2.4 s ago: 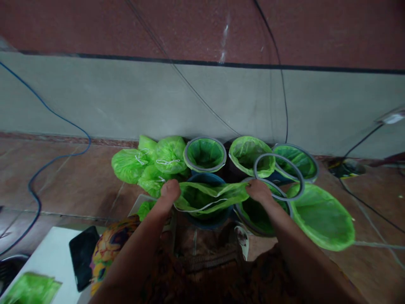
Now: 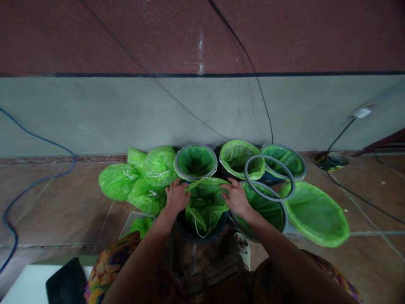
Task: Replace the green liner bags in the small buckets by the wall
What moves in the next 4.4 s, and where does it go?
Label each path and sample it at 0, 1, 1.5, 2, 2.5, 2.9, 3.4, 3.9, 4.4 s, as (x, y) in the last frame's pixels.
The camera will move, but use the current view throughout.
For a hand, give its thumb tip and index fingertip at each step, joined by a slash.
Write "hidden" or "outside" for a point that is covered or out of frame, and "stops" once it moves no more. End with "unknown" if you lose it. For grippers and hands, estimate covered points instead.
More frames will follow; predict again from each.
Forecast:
green drawstring liner bag: (206, 205) (201, 206) (201, 207) (200, 207) (201, 208) (198, 209) (198, 210) stops
left hand: (187, 193)/(187, 187) (170, 198)/(172, 201) (175, 202)/(177, 201) (182, 204)/(186, 199) (184, 199)/(184, 199) (186, 197)/(186, 199) (192, 203)/(195, 200) (197, 206)/(201, 198) (196, 208)/(197, 206)
right hand: (225, 194)/(222, 187) (234, 198)/(226, 190) (233, 196)/(228, 188) (223, 197)/(217, 188) (220, 199)/(213, 194) (209, 203)/(204, 203) (202, 203)/(198, 206) (200, 199)/(202, 205) (202, 194)/(203, 196)

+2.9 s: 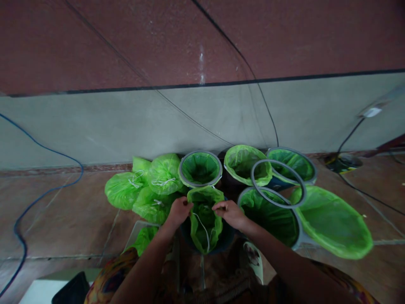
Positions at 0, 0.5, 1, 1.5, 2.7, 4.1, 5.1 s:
green drawstring liner bag: (205, 218) (205, 220) (205, 220) (207, 221) (207, 218) (207, 219) (212, 224)
left hand: (192, 205)/(192, 208) (199, 212)/(201, 208) (203, 215)/(208, 206) (203, 217)/(204, 215) (162, 210)/(163, 207) (201, 221)/(206, 222) (217, 219)/(221, 199)
right hand: (216, 212)/(211, 212) (209, 212)/(205, 215) (206, 208)/(209, 214) (209, 202)/(209, 205) unknown

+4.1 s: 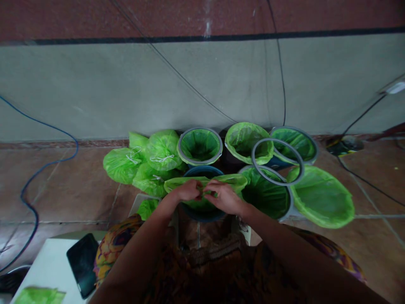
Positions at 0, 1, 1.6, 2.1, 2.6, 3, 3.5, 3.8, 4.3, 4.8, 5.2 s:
green drawstring liner bag: (205, 193) (210, 197) (206, 196) (205, 207) (208, 204) (208, 204) (207, 205) (207, 205) (206, 193) (201, 198) (209, 193)
left hand: (199, 195)/(204, 195) (215, 192)/(220, 174) (202, 182)/(200, 187) (203, 186)/(203, 194) unknown
right hand: (206, 195)/(203, 194) (214, 178)/(212, 178) (221, 189)/(217, 190) (212, 204)/(209, 206) (217, 190)/(219, 195) (212, 191)/(213, 194) (211, 190)/(212, 192) (216, 190)/(215, 193) (231, 155)/(225, 157) (205, 173)/(204, 184) (219, 162)/(218, 168)

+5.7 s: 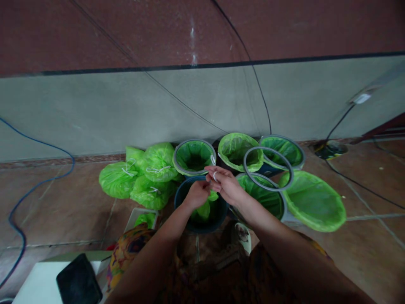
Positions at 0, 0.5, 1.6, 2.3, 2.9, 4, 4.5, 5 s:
left hand: (211, 188)/(213, 193) (217, 192)/(217, 201) (202, 185)/(211, 179) (202, 184)/(203, 187) (200, 176)/(199, 183) (202, 178)/(206, 178) (202, 174)/(205, 178) (202, 178)/(202, 181)
right hand: (211, 171)/(208, 168) (209, 174)/(207, 177) (201, 187)/(199, 188) (214, 177)/(211, 180) unknown

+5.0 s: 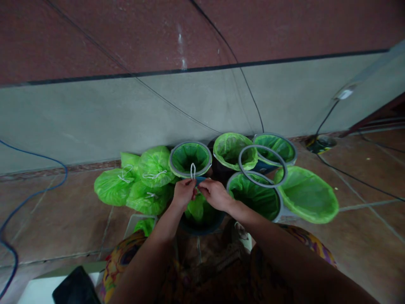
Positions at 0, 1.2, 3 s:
left hand: (198, 180)/(199, 183) (198, 188)/(198, 187) (198, 183)/(196, 182)

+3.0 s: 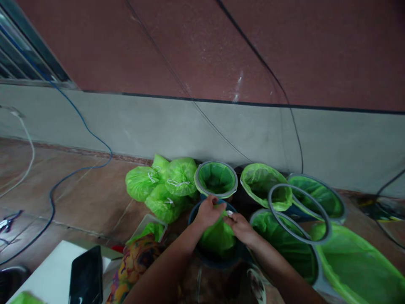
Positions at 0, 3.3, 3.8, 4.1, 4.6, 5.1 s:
green drawstring liner bag: (218, 236) (144, 180) stops
green drawstring liner bag: (149, 231) (149, 231) (178, 224) (197, 219) (230, 210) (238, 246)
left hand: (225, 205)/(221, 204) (178, 184)/(180, 178) unknown

